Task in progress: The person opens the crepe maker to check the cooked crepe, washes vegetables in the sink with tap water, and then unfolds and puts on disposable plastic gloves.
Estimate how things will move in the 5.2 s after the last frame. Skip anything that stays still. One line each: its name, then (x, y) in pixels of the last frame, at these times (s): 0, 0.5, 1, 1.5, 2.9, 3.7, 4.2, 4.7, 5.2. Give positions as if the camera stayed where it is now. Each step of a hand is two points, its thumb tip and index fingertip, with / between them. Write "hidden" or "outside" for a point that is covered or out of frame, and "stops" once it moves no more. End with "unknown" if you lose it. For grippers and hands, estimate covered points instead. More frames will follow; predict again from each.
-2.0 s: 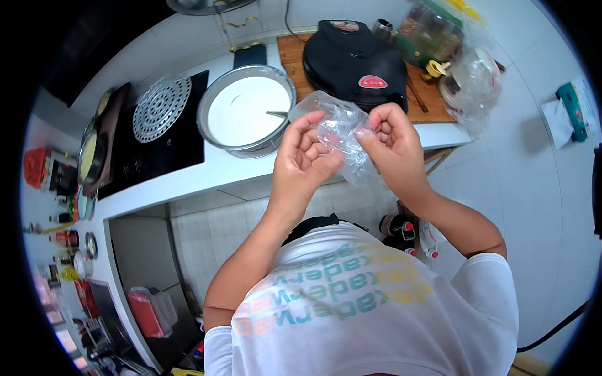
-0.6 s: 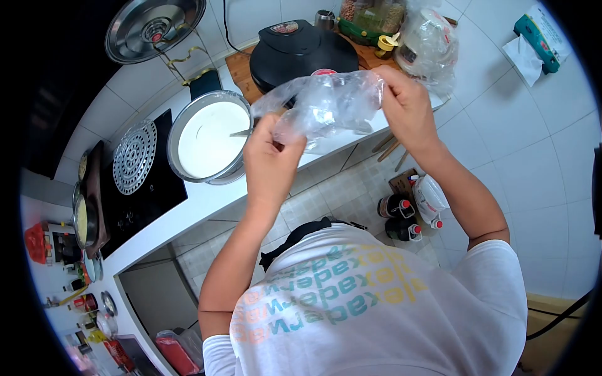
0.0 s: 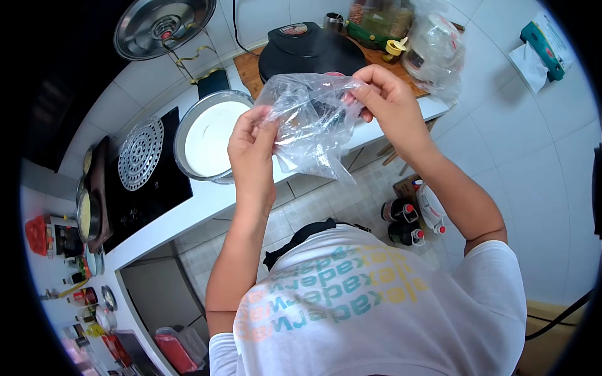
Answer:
clear disposable plastic glove: (315, 118) (333, 96) (365, 101) (328, 128) (251, 191) (293, 197) (295, 198) (300, 199) (293, 197)
clear disposable plastic glove: (303, 124) (279, 120) (234, 160) (186, 236) (176, 196) stops
left hand: (272, 118)/(273, 110) (227, 129)/(233, 119) (182, 167)/(191, 157) (171, 257)/(172, 251) (191, 209)/(192, 208) (280, 184)/(281, 186) (273, 185)/(277, 186) (287, 192)/(287, 178) (269, 191)/(266, 185)
right hand: (352, 87)/(350, 89) (394, 69)/(388, 66) (416, 65)/(408, 62) (357, 81)/(351, 81) (263, 185)/(271, 183) (300, 178)/(302, 185) (304, 178)/(303, 185) (301, 186)/(304, 186) (316, 195)/(316, 191)

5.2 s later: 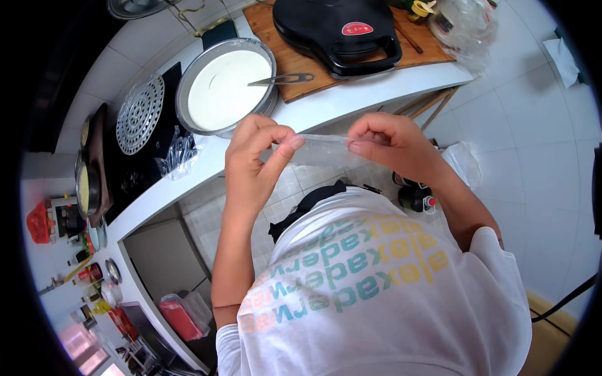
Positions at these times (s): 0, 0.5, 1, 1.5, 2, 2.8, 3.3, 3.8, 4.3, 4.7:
clear disposable plastic glove: (325, 152) (321, 169) (323, 166) (336, 147) (371, 92) (371, 116) (378, 121) (378, 123) (374, 115) (374, 120)
left hand: (293, 144)/(290, 136) (294, 123)/(302, 136) (291, 120)/(307, 133) (318, 112)/(314, 105) (358, 122)/(348, 112) (366, 122)/(363, 113) (368, 121)/(365, 114) (369, 127)/(367, 119) (362, 120)/(361, 115) (365, 126)/(363, 120)
right hand: (354, 152)/(352, 146) (351, 154)/(348, 153) (342, 148)/(344, 154) (352, 146)/(364, 147) (378, 110)/(408, 120) (379, 119)/(372, 113) (384, 115)/(378, 115) (384, 121)/(377, 122) (384, 120)/(381, 120) (387, 115)/(382, 114)

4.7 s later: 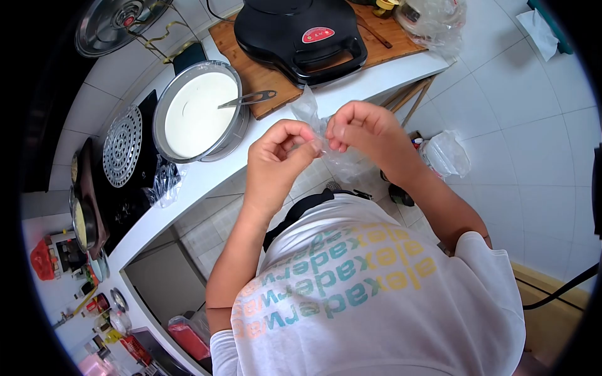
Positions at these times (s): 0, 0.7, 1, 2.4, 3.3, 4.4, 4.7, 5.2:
clear disposable plastic glove: (325, 136) (327, 132) (328, 136) (322, 122) (312, 109) (330, 134) (341, 154) (340, 148)
left hand: (316, 145)/(314, 139) (328, 157)/(327, 150) (331, 147)/(323, 136) (293, 121)/(298, 120) (293, 122)/(294, 119) (314, 133)/(305, 123) (332, 140)/(329, 133) (330, 142)/(326, 137)
right hand: (337, 129)/(333, 129) (331, 117)/(331, 118) (337, 116)/(334, 120) (334, 99)/(330, 106) (326, 128)/(326, 122) (333, 121)/(336, 130) (333, 120)/(333, 132) (338, 128)/(338, 131)

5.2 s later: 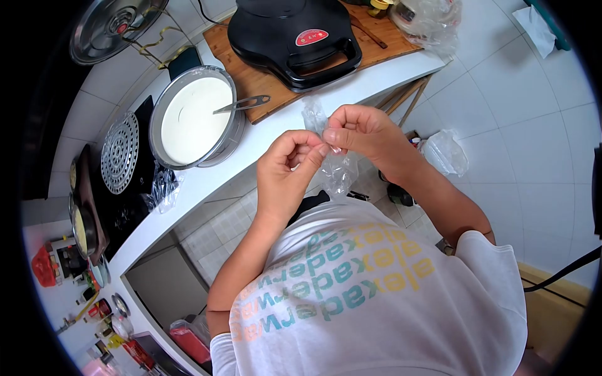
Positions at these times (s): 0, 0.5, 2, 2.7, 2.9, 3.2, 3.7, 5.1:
clear disposable plastic glove: (332, 155) (325, 153) (333, 166) (328, 163) (327, 158) (323, 159) (317, 159) (315, 147)
left hand: (323, 149)/(319, 144) (321, 154)/(313, 152) (336, 162)/(331, 150) (325, 158)/(319, 153) (318, 150)/(316, 143) (328, 154)/(323, 144) (317, 151)/(320, 144) (309, 149)/(307, 144)
right hand: (329, 135)/(329, 139) (331, 131)/(329, 125) (330, 148)/(337, 161) (341, 142)/(338, 148) (343, 134)/(340, 137) (335, 144)/(333, 144) (335, 134)/(332, 145) (326, 145)/(325, 144)

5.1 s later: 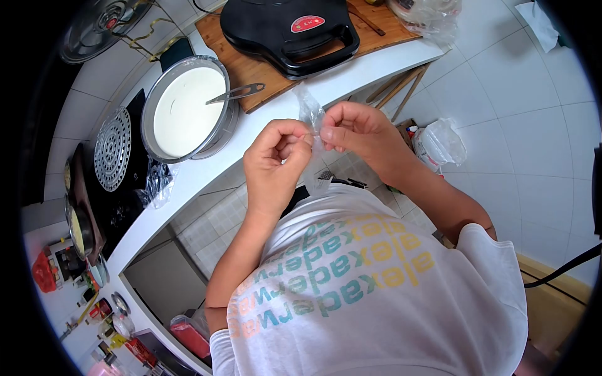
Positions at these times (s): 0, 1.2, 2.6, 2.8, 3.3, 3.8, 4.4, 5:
clear disposable plastic glove: (314, 136) (290, 124) (307, 99) (295, 112) (278, 93) (189, 97) (133, 111) (123, 113)
left hand: (308, 139)/(305, 133) (257, 120)/(249, 124) (292, 133)/(269, 126) (353, 190)/(350, 178) (293, 138)/(292, 135) (171, 117)/(188, 113) (106, 146)/(142, 103) (99, 141)/(125, 68)
right hand: (325, 134)/(324, 133) (338, 131)/(339, 119) (332, 87)/(343, 86) (318, 94)/(329, 89) (266, 143)/(269, 132) (220, 168)/(226, 154) (170, 180)/(167, 170) (171, 164)/(169, 149)

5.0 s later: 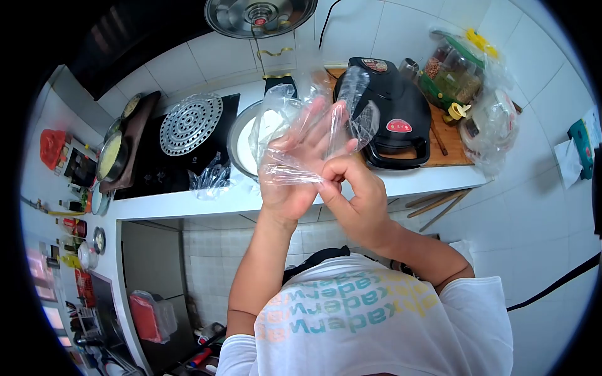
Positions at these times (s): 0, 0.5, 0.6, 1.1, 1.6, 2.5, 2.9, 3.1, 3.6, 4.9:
clear disposable plastic glove: (310, 130) (314, 135) (308, 135) (308, 150) (314, 163) (289, 139) (271, 142) (272, 145) (278, 138) (280, 95)
left hand: (284, 131)/(321, 99) (265, 146)/(313, 105) (266, 136)/(306, 107) (254, 136)/(315, 100) (255, 147)/(328, 120) (225, 144)/(272, 93) (205, 145)/(241, 95) (204, 147)/(243, 95) (190, 132)/(245, 61) (353, 91)/(323, 48)
right hand: (320, 186)/(329, 177) (325, 182)/(332, 176) (327, 182)/(334, 176) (313, 219)/(323, 211) (381, 111)/(382, 119) (312, 196)/(314, 176) (305, 199)/(302, 188) (306, 204)/(302, 191) (310, 208)/(307, 197) (313, 146)/(306, 131)

